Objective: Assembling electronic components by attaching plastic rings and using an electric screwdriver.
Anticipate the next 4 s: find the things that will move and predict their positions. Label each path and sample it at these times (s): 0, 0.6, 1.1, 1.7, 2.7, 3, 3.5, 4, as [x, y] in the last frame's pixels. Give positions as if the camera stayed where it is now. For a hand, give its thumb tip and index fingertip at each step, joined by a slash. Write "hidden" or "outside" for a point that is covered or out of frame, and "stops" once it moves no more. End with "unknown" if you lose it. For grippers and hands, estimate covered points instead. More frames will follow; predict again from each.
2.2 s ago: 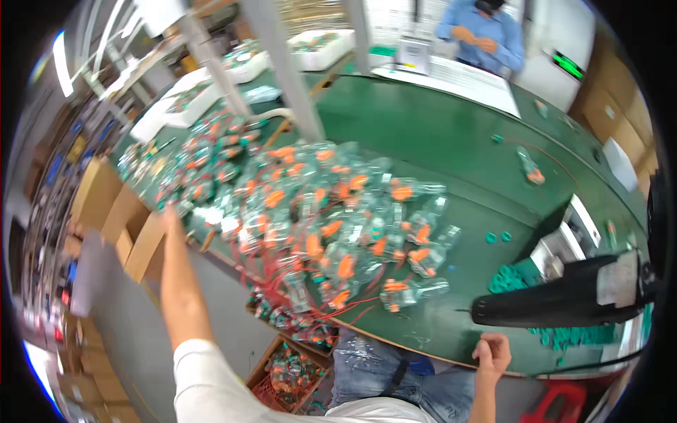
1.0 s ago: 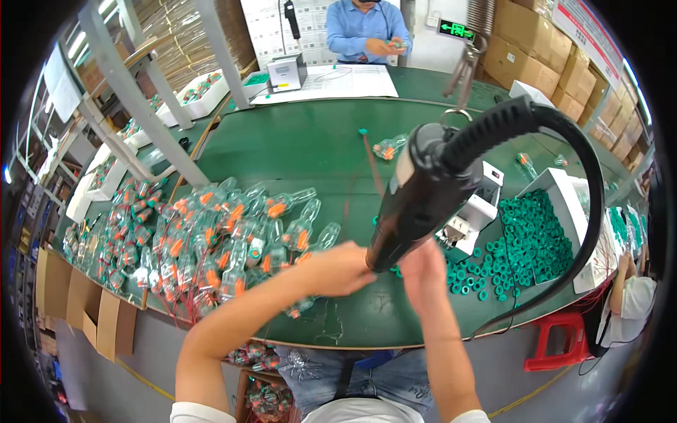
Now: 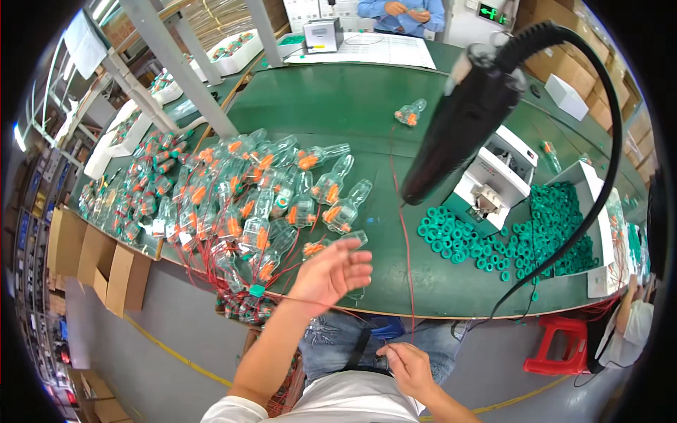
black electric screwdriver: [463, 125] [463, 125] [540, 165] [527, 174] [486, 274] [481, 271] [537, 241] [539, 243]
clear plastic toy with orange insert: [410, 112] [410, 112] [410, 112] [410, 112] [410, 112] [410, 112] [410, 112] [343, 109]
green cap on red cord: [257, 290] [336, 267] [427, 293] [430, 278] [426, 288] [424, 289] [421, 269] [418, 244]
left hand: [342, 250]/[358, 242] [329, 265]/[335, 253] [423, 298]/[423, 286] [421, 292]/[426, 281] [420, 302]/[420, 292] [421, 302]/[421, 290] [426, 311]/[423, 300] [354, 111]/[333, 102]
right hand: [387, 355]/[383, 353] [392, 326]/[437, 297] [535, 173]/[525, 149] [543, 187]/[524, 144] [480, 300]/[458, 232] [476, 301]/[455, 235] [533, 285]/[516, 192] [521, 272]/[533, 210]

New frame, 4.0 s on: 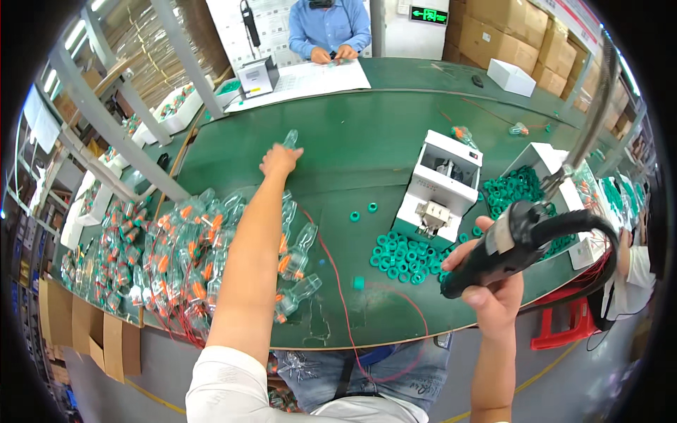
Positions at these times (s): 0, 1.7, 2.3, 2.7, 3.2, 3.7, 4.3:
black electric screwdriver: [497, 250] [282, 146] stops
clear plastic toy with orange insert: [286, 148] [332, 394] [315, 357] [326, 394] [338, 347] [345, 334] [352, 364]
green cap on red cord: [359, 283] hidden hidden hidden hidden hidden [388, 341]
left hand: [298, 147]/[276, 142] [327, 393]/[322, 371] [314, 372]/[304, 357] [311, 390]/[308, 379] [347, 352]/[340, 331] [355, 341]/[346, 304] [351, 375]/[354, 349]
right hand: [472, 293]/[484, 218] [355, 379]/[351, 369] [345, 396]/[345, 387] [346, 392]/[345, 389] [353, 368]/[360, 363] [363, 341]/[365, 336] [394, 337]/[398, 330]

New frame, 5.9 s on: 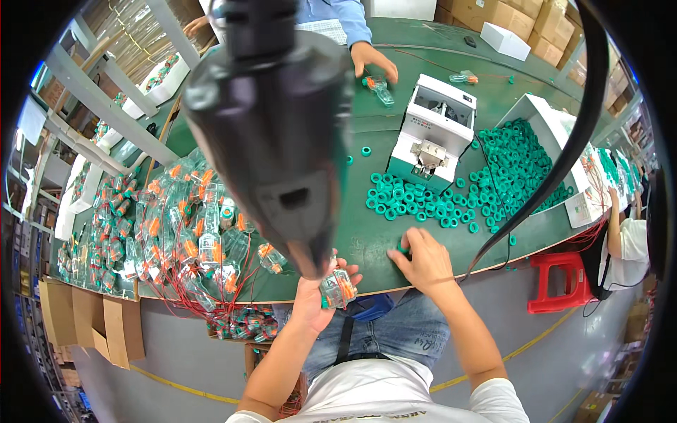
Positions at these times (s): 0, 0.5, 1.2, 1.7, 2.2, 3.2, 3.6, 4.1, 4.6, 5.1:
clear plastic toy with orange insert: [336, 286] [350, 288] [366, 323] [300, 366] [208, 326] hidden hidden hidden hidden hidden
green cap on red cord: [342, 236] [329, 246] [345, 294] [280, 342] hidden hidden hidden hidden hidden hidden
clear plastic toy with orange insert: [290, 201] [290, 201] [290, 201] [290, 201] [290, 201] [290, 201] [290, 201] [288, 215] [314, 234] [247, 221]
left hand: [324, 259]/[337, 254] [345, 273]/[359, 265] [377, 324]/[383, 311] [299, 359]/[304, 349] [221, 319]/[215, 319] [297, 259]/[266, 231] [266, 246]/[261, 246] [293, 271]/[291, 265] [279, 285]/[271, 271] [208, 305]/[204, 300]
right hand: [394, 253]/[407, 244] [368, 317]/[360, 304] [382, 326]/[379, 279] [355, 324]/[352, 314] [370, 319]/[369, 319] [364, 247]/[364, 233] [313, 249]/[300, 230] [304, 236]/[277, 211] [321, 242]/[291, 227] [258, 226]/[228, 218]

